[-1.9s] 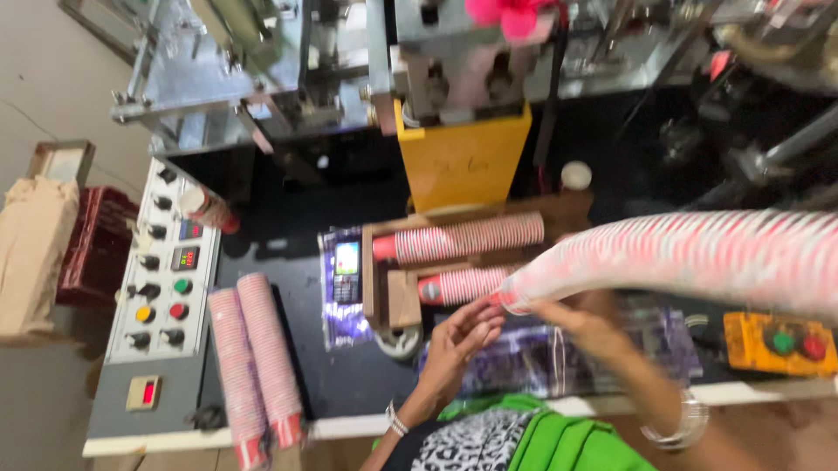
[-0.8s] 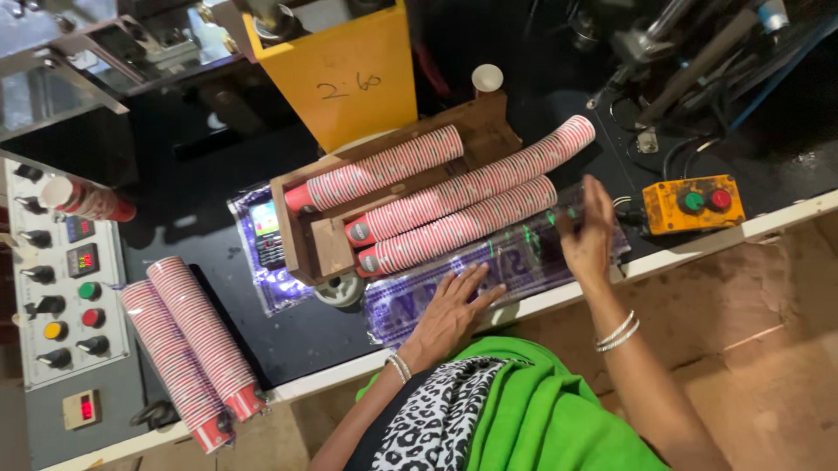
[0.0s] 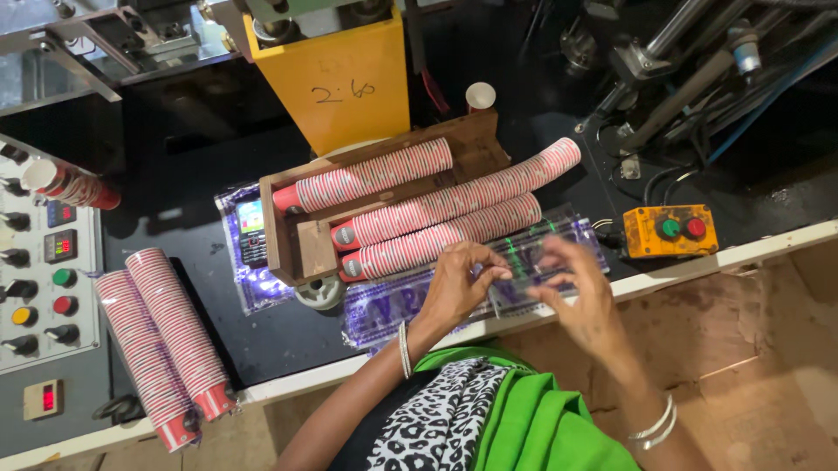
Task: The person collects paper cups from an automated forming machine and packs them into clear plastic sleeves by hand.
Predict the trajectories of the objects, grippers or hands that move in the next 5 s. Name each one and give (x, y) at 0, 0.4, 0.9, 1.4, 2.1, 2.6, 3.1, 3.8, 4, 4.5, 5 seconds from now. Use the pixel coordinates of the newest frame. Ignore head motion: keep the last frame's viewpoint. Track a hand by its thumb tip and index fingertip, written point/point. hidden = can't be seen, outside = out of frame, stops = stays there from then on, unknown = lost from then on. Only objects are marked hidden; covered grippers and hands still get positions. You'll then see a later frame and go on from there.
stack of red-and-white paper cups: (365, 175) (365, 175) (365, 175) (365, 175) (377, 176) (443, 265) (400, 292) (405, 298) (387, 274) (354, 389) (433, 294)
clear plastic sleeve with purple print: (504, 272) (474, 282) (447, 284) (445, 276) (386, 252) (356, 213) (321, 198) (411, 295) (396, 269) (386, 365) (441, 280)
left hand: (510, 271)/(505, 265) (466, 278)/(465, 273) (433, 291)/(429, 284) (430, 270)/(428, 263) (326, 207)/(319, 215) (350, 174)/(332, 141) (318, 139)/(325, 132) (394, 354)/(393, 349) (467, 344)/(453, 327) (303, 325)/(321, 306) (378, 288)/(404, 244)
right hand: (533, 284)/(541, 266) (467, 296)/(480, 294) (449, 287)/(460, 276) (449, 267)/(447, 257) (431, 189)/(432, 155) (437, 189)/(409, 208) (385, 214)/(355, 201) (484, 374)/(475, 361) (473, 369)/(439, 333) (452, 306)/(428, 320) (536, 242)/(525, 223)

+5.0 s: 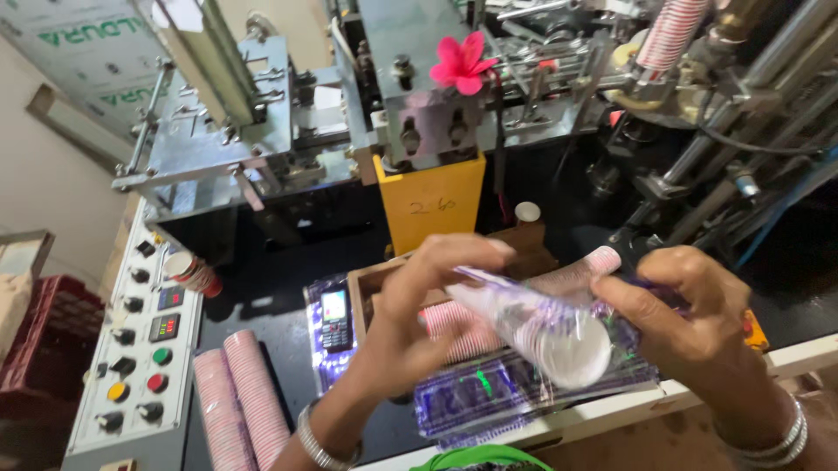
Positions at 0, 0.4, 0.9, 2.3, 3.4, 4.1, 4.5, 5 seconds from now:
stack of red-and-white paper cups: (537, 330) (649, 372) (603, 298) (474, 405) (286, 383) stops
stack of red-and-white paper cups: (474, 343) (474, 343) (474, 343) (474, 343) (474, 343) (512, 288) (453, 253) (441, 267)
clear plastic sleeve with purple print: (537, 324) (643, 369) (598, 298) (478, 402) (287, 382) stops
left hand: (511, 315)/(523, 290) (614, 418)/(593, 444) (594, 210)/(587, 254) (464, 373)/(459, 349) (311, 400)/(259, 385) (433, 345)/(434, 296) (458, 289)/(455, 261) (479, 276)/(500, 251)
right hand: (602, 299)/(598, 281) (662, 332)/(665, 310) (683, 252)/(672, 238) (488, 362)/(492, 347) (417, 355)/(410, 339) (588, 282)/(580, 282) (520, 272)/(523, 253) (506, 259)/(513, 253)

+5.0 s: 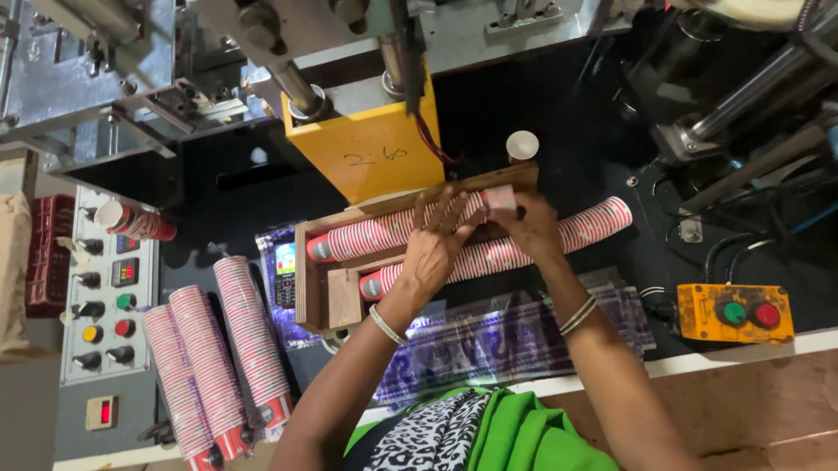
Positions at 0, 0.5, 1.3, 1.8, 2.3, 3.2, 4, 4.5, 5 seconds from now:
long stack of red-and-white paper cups: (500, 254) (499, 255) (493, 274) stops
clear plastic sleeve with purple print: hidden (525, 333) (530, 355) (527, 361) (503, 357) (516, 364) (482, 361) (497, 349) (464, 344)
short stack of red paper cups: (499, 203) (600, 189) stops
left hand: (457, 235)/(484, 207) (484, 347)/(497, 308) (512, 362)/(508, 318) (532, 351)/(521, 338) (500, 352)/(495, 339) (516, 353)/(511, 345) (474, 351)/(470, 337) (485, 337)/(486, 324) (453, 314)/(453, 311)
right hand: (498, 210)/(509, 200) (607, 228)/(634, 205) (584, 362)/(581, 362) (537, 355)/(561, 366) (505, 347)/(527, 360) (523, 355)/(534, 356) (490, 357)/(490, 351) (501, 340)/(511, 329) (470, 312)/(469, 302)

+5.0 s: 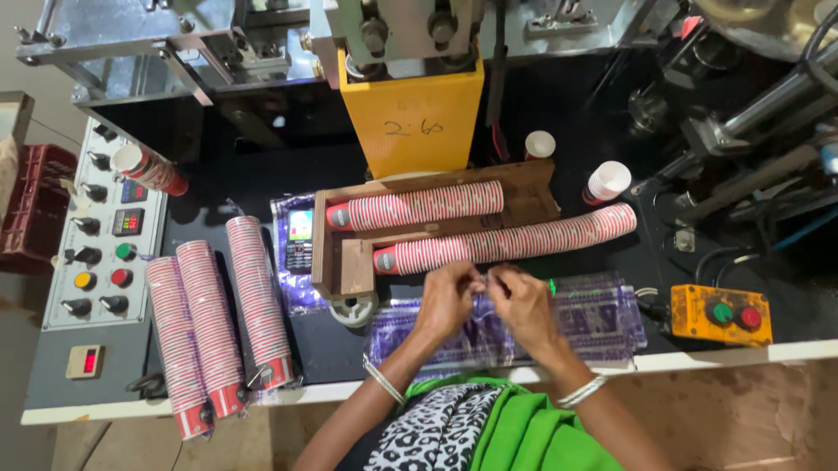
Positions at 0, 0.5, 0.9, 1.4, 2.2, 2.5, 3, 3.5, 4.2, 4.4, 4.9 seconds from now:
stack of red-and-white paper cups: (415, 207) (415, 207) (415, 207) (463, 244) (384, 373) (411, 358) (448, 344) (413, 338) outside outside outside
clear plastic sleeve with purple print: (482, 314) (461, 306) (416, 270) (422, 273) (307, 234) (324, 199) (453, 331) (431, 315) outside outside (547, 429)
left hand: (474, 285)/(475, 282) (452, 273)/(448, 270) (371, 228)/(368, 234) (387, 205)/(386, 206) (327, 197)/(326, 187) (369, 277)/(367, 272) (423, 444)/(419, 440) outside/(508, 465) outside (419, 433)/(427, 431) (441, 372)/(458, 356)
right hand: (491, 284)/(491, 275) (468, 273)/(466, 262) (471, 273)/(465, 267) (503, 267)/(483, 259) (378, 306)/(351, 266) (408, 248)/(399, 236) (499, 391)/(497, 396) (504, 416)/(476, 370) outside outside/(572, 467) (658, 443)/(652, 445)

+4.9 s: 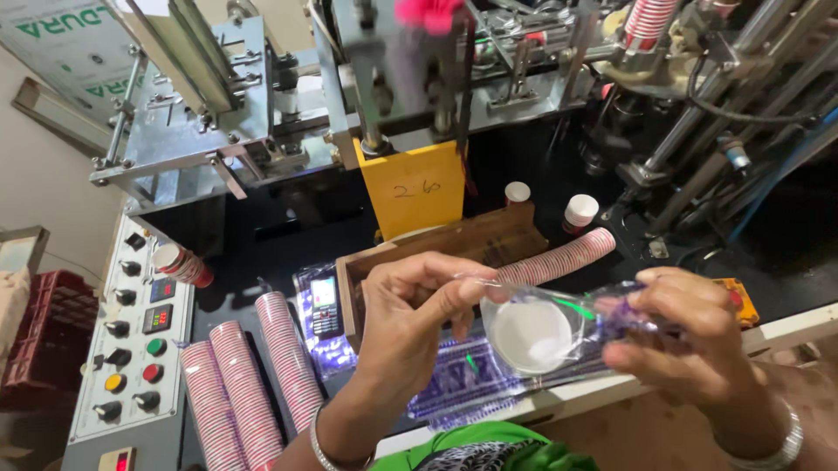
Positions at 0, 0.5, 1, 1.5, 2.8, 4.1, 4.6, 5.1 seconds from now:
stack of red-and-white paper cups: (529, 336) (626, 423) (832, 143) (512, 349) (469, 391) (276, 386) stops
long stack of red-and-white paper cups: (524, 271) (524, 271) (524, 271) (524, 271) (524, 271) (509, 281) (506, 267) (466, 245)
clear plastic sleeve with purple print: (550, 327) (622, 413) (829, 143) (511, 349) (472, 390) (276, 386) stops
left hand: (475, 290)/(483, 282) (540, 405)/(552, 403) (575, 205)/(575, 241) (562, 305)/(576, 287) (458, 356)/(449, 326) (426, 323)/(426, 289) (404, 311)/(408, 275) (438, 269)/(441, 244)
right hand: (627, 338)/(616, 324) (646, 378)/(638, 362) (678, 226)/(664, 217) (570, 278)/(575, 248) (500, 347)/(506, 345) (597, 265)/(619, 237) (600, 235)/(612, 227) (550, 221)/(561, 213)

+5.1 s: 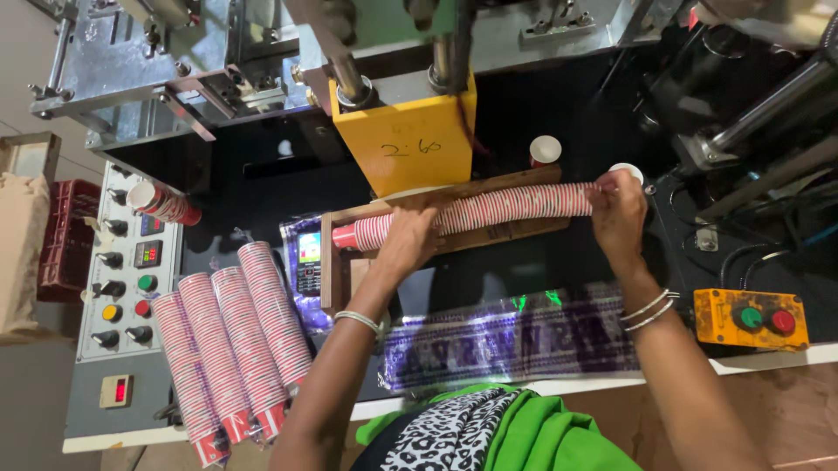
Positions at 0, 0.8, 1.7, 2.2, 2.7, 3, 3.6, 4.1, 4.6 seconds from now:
long stack of red-and-white paper cups: (471, 213) (467, 220) (408, 226) (408, 226) (408, 226) (408, 226) (429, 223) (428, 222) (421, 223)
medium stack of red-and-white paper cups: hidden hidden (552, 247) (531, 255) (531, 255) (492, 273) (459, 271) stops
few nested red paper cups: hidden hidden (462, 268) (446, 290) (424, 298) (398, 282) stops
left hand: (437, 236)/(443, 208) (484, 243)/(483, 203) (463, 281)/(446, 279) (440, 302)/(428, 299) (432, 316)/(419, 292) (493, 291)/(511, 260) (482, 277)/(494, 242) (475, 239)/(505, 198) (465, 235)/(488, 202)
right hand: (588, 189)/(606, 182) (491, 246)/(504, 198) (494, 287)/(506, 249) (469, 307)/(474, 287) (628, 248)/(634, 248) (536, 267)/(535, 261) (517, 203)/(520, 198) (533, 215)/(530, 206) (564, 213)/(568, 214)

